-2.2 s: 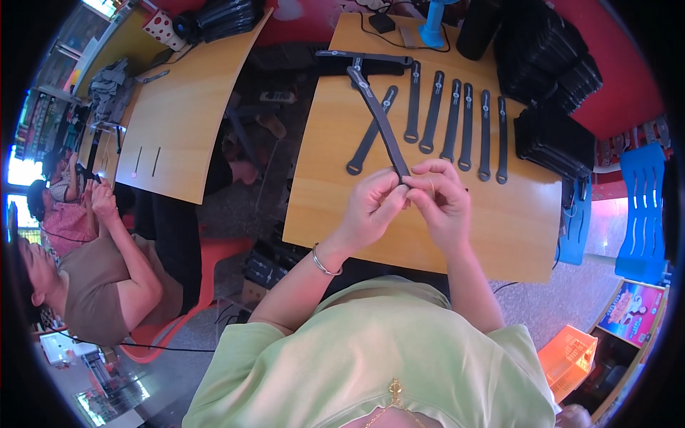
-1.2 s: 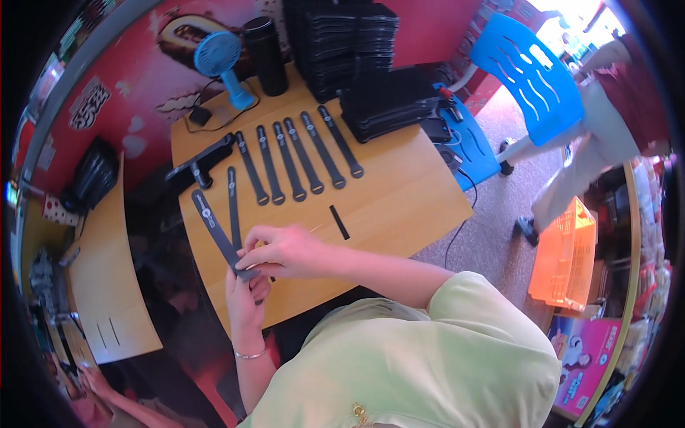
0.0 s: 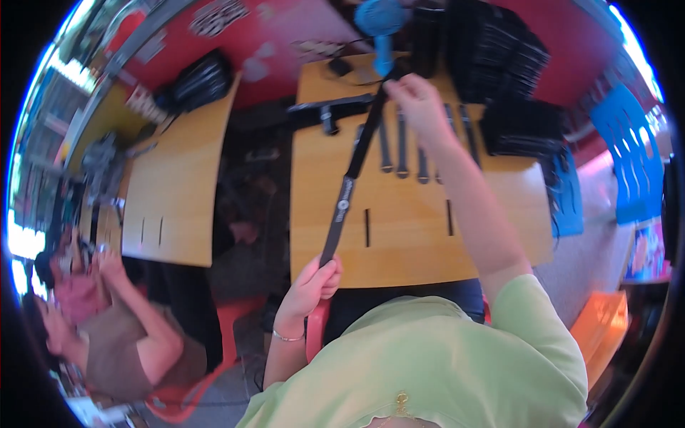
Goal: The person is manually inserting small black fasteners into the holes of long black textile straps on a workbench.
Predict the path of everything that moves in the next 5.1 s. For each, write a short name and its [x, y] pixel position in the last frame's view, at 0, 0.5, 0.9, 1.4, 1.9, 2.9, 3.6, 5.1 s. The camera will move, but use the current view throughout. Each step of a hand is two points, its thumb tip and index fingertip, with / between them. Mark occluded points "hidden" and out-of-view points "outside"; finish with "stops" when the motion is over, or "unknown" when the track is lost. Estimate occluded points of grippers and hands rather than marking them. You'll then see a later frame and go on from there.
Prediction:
stack of black logo straps: [337, 223] [284, 247] [250, 243] [246, 228] [303, 204] [303, 198] [296, 207] [313, 227]
black logo strap: [370, 123] [348, 75] [296, 179] [301, 195] [309, 188] stops
left hand: [335, 260]/[339, 267] [289, 285]/[294, 292] [268, 275]/[277, 282] [258, 250]/[274, 255] [310, 212]/[327, 206] [356, 202]/[342, 174] [360, 203]/[346, 173] [362, 203]/[352, 184]
right hand: [387, 85]/[390, 92] [374, 37]/[374, 47] [313, 182]/[310, 181] [315, 206]/[308, 201] [349, 262]/[348, 244] [396, 211]/[387, 197] [393, 214]/[385, 193] [388, 209]/[393, 207]

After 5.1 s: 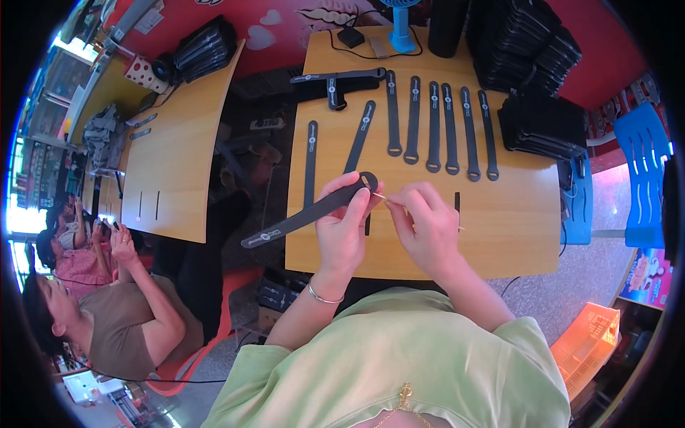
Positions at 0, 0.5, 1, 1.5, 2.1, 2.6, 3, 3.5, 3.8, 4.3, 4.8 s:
stack of black logo straps: [310, 214] [315, 213] [317, 218] [317, 211] [311, 186] [332, 136] [348, 139] [367, 144] [379, 151] [380, 196] [402, 144]
left hand: [367, 192]/[358, 169] [365, 188]/[351, 168] [369, 192]/[353, 175] [373, 188]/[363, 174] [382, 190]/[377, 176] [398, 188]/[388, 189] [400, 193]/[393, 195] [385, 197]/[392, 198] [399, 193]/[407, 198] [369, 212]/[367, 214] [399, 184]/[411, 180]
right hand: [395, 201]/[401, 200] [387, 192]/[393, 194] [379, 200]/[383, 194] [392, 189]/[394, 169] [397, 193]/[386, 179] [404, 196]/[399, 185] [414, 195]/[412, 187] [425, 217]/[425, 190] [410, 225]/[421, 187] [423, 156]/[422, 155] [421, 199]/[415, 184]

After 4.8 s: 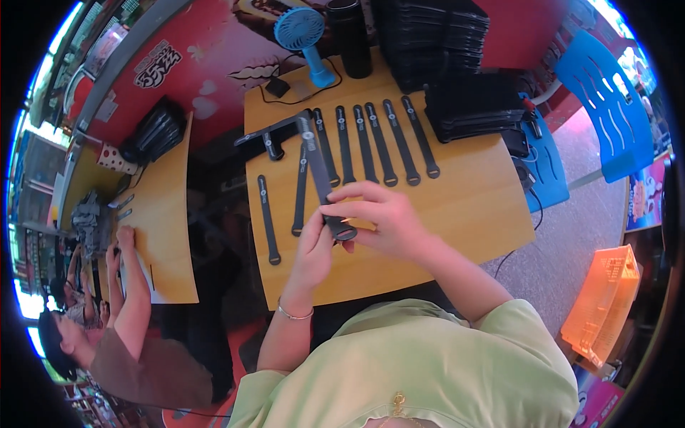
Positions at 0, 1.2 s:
stack of black logo straps: [321, 179] [387, 240]
left hand: [331, 214]/[343, 207] [345, 264]/[343, 270]
right hand: [350, 222]/[335, 211] [557, 150]/[548, 140]

